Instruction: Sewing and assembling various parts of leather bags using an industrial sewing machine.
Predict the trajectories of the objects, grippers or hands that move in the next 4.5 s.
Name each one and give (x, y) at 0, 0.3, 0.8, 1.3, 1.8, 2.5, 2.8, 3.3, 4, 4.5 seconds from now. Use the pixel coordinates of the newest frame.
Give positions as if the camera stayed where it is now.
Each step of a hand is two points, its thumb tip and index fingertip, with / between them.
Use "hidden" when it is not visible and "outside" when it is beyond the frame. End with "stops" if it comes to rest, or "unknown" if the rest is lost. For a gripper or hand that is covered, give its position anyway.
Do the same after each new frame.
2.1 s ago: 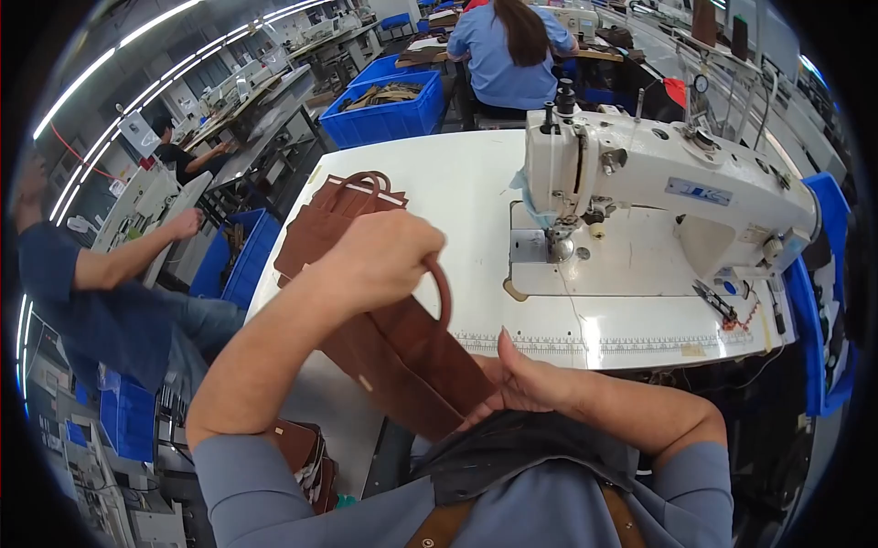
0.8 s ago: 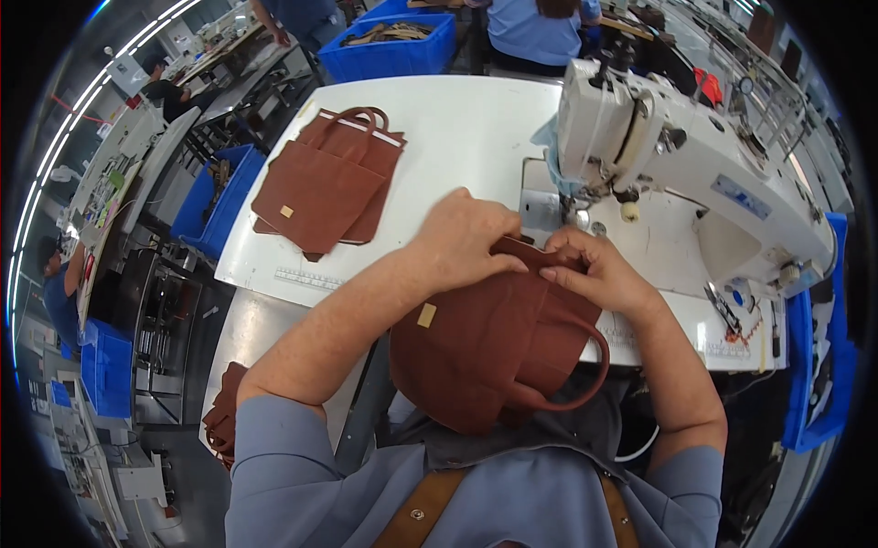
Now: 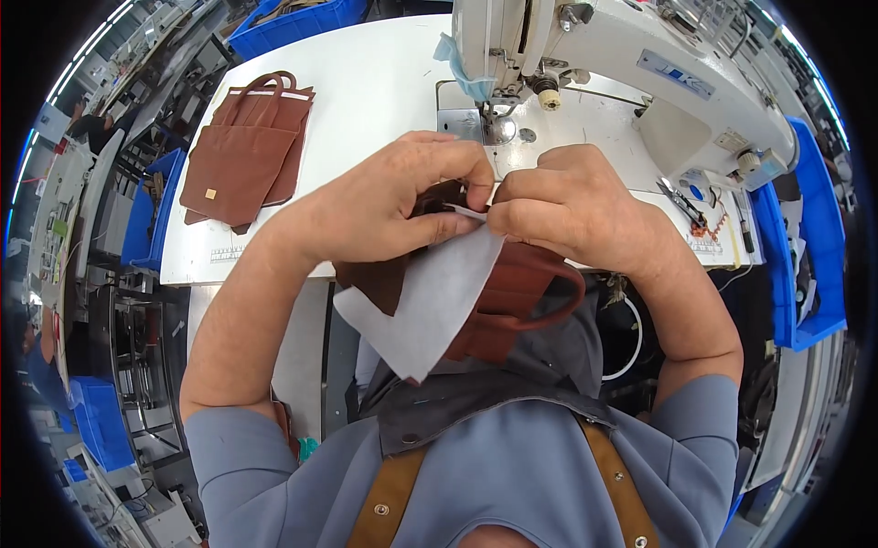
brown leather bag piece with handle and white lining: (453, 288) (439, 281) (421, 258) (438, 259) (441, 265) (465, 246) (495, 230) (495, 216) (490, 216) (481, 215)
left hand: (463, 235)/(466, 206) (455, 218)/(438, 200) (425, 193)/(410, 185) (430, 218)/(420, 210) (429, 223)/(415, 221) (455, 154)/(455, 146) (476, 131)/(469, 131) (478, 132)/(461, 125) (477, 127)/(463, 119) (471, 122)/(467, 109)
right hand: (509, 231)/(507, 222) (501, 226)/(512, 204) (481, 197)/(490, 189) (503, 216)/(518, 216) (504, 213)/(526, 220) (504, 163)/(510, 161) (516, 143)/(514, 138) (512, 144)/(508, 139) (511, 143)/(512, 136) (514, 138)/(506, 133)

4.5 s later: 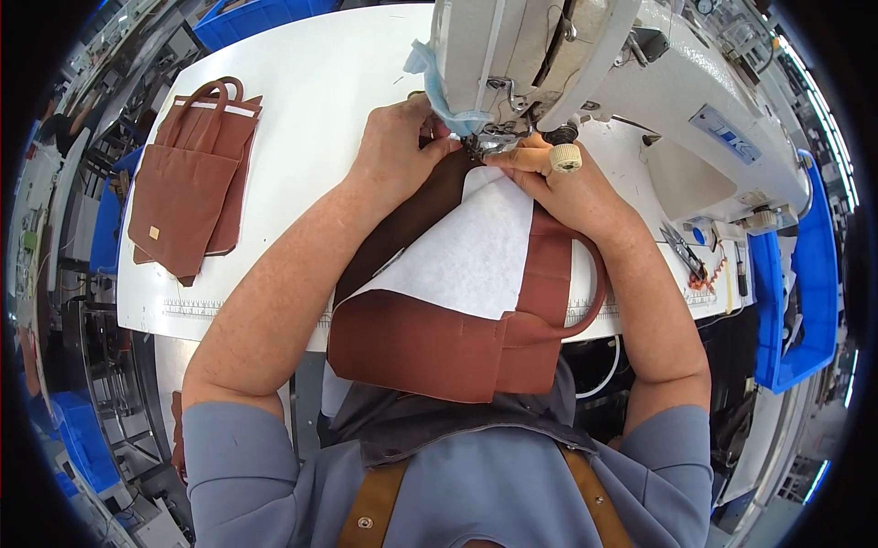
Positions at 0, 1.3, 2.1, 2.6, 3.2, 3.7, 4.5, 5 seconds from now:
brown leather bag piece with handle and white lining: (456, 285) (408, 300) (229, 179) stops
left hand: (450, 144)/(445, 127) (374, 220)/(349, 165) outside (487, 39)/outside (493, 217)/(499, 210) (488, 243)/(487, 222) (443, 174)/(470, 168) (463, 132)/(462, 132)
right hand: (502, 171)/(491, 162) (470, 211)/(468, 202) (475, 202)/(475, 190) (473, 205)/(472, 197) (479, 198)/(474, 189) (488, 143)/(461, 161) (460, 217)/(441, 223) (482, 149)/(465, 162)

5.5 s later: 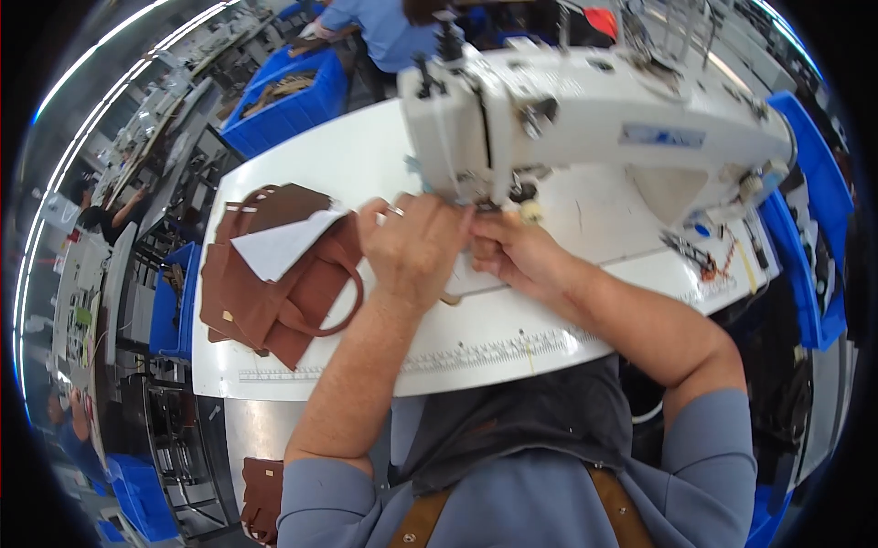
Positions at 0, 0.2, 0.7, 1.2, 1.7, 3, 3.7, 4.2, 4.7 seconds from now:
thread snips with orange cord: (689, 252) (689, 252) (689, 252) (689, 252) (689, 252) (525, 283) (614, 243) (626, 242) (626, 242)
left hand: (460, 212)/(450, 223) (471, 215)/(462, 225) (472, 210)/(460, 221) (460, 222)/(462, 215) (526, 279)/(548, 263) (496, 280)/(493, 273) (472, 249)/(469, 245) (470, 217)/(466, 217) (470, 218)/(465, 219)
right hand: (467, 219)/(465, 229) (474, 220)/(479, 228) (468, 205)/(463, 215) (489, 215)/(494, 225) (545, 276)/(548, 295) (520, 290)/(530, 271) (604, 244)/(611, 226) unknown

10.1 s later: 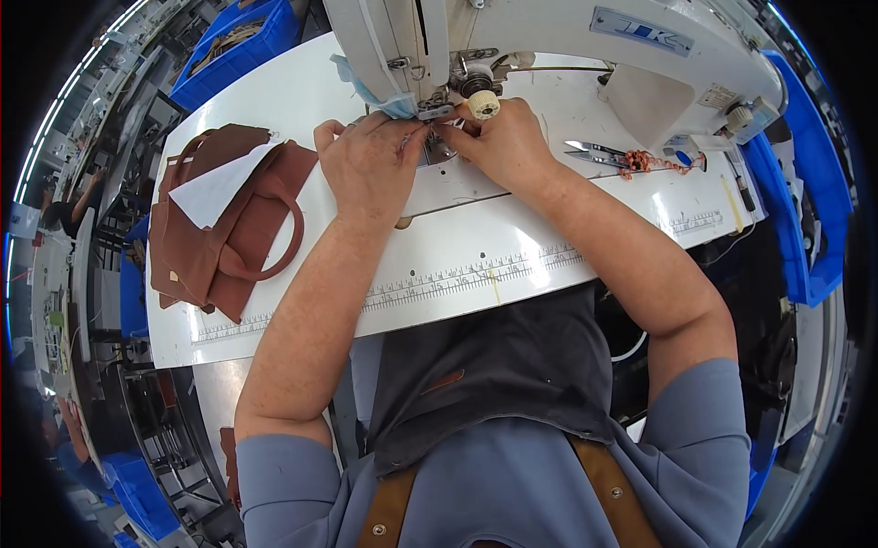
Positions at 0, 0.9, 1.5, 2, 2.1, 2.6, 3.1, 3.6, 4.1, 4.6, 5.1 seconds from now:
small blue needle threader: (683, 158) (683, 158) (683, 158) (683, 158) (683, 158) (683, 158) (683, 158) (613, 161) (506, 175) (460, 149) (459, 132)
left hand: (423, 132)/(415, 130) (441, 173)/(441, 168) (419, 154)/(420, 147) (413, 153)/(398, 141) (397, 160)/(394, 154) (421, 195)/(439, 183) (432, 179)/(419, 189) (434, 175)/(429, 165) (430, 206)/(446, 195) (418, 171)/(419, 161) (406, 154)/(404, 136)
right hand: (439, 132)/(457, 135) (483, 176)/(480, 177) (573, 131)/(564, 126) (783, 120)/(776, 112) (776, 111)/(769, 106) (782, 75)/(778, 78) (690, 161)/(690, 158) (686, 164)/(687, 158) (511, 175)/(507, 169) (460, 148)/(461, 151) (465, 135)/(468, 123)

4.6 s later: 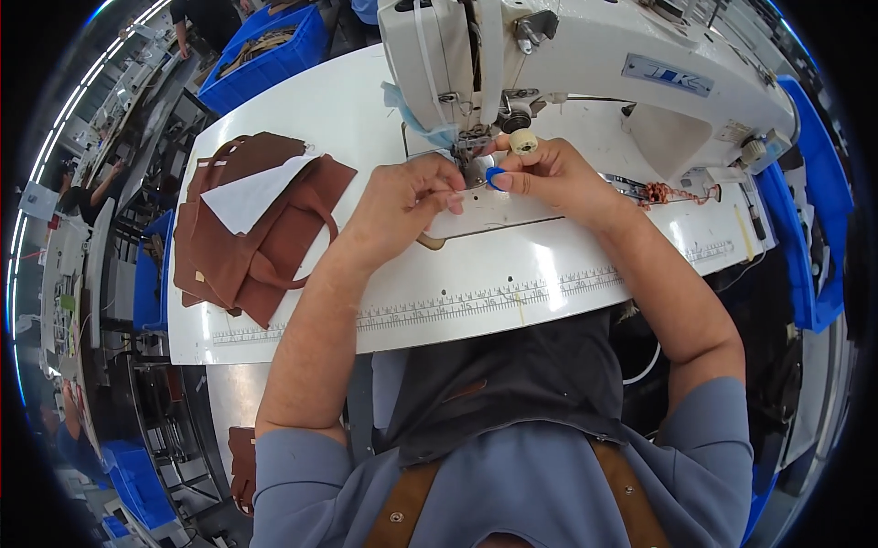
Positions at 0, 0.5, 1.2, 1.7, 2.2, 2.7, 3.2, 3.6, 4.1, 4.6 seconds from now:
small blue needle threader: (494, 175) (492, 157) (487, 150) (487, 149) (486, 149) (486, 149) (482, 149) (508, 139) (613, 137) (726, 216)
left hand: (454, 194)/(455, 184) (442, 176)/(440, 159) (451, 167)/(447, 161) (453, 165)/(445, 166) (451, 164)/(440, 164) (454, 163)/(448, 164) (450, 170)/(446, 171) (440, 161)/(440, 160) (469, 189)/(476, 179) (448, 178)/(462, 155)
right hand: (495, 174)/(495, 176) (498, 160)/(501, 149) (491, 157)/(495, 152) (489, 155)/(498, 151) (491, 156)/(498, 151) (490, 154)/(491, 150) (488, 156)/(495, 152) (507, 137)/(522, 139) (624, 139)/(625, 133) (725, 223)/(729, 213)

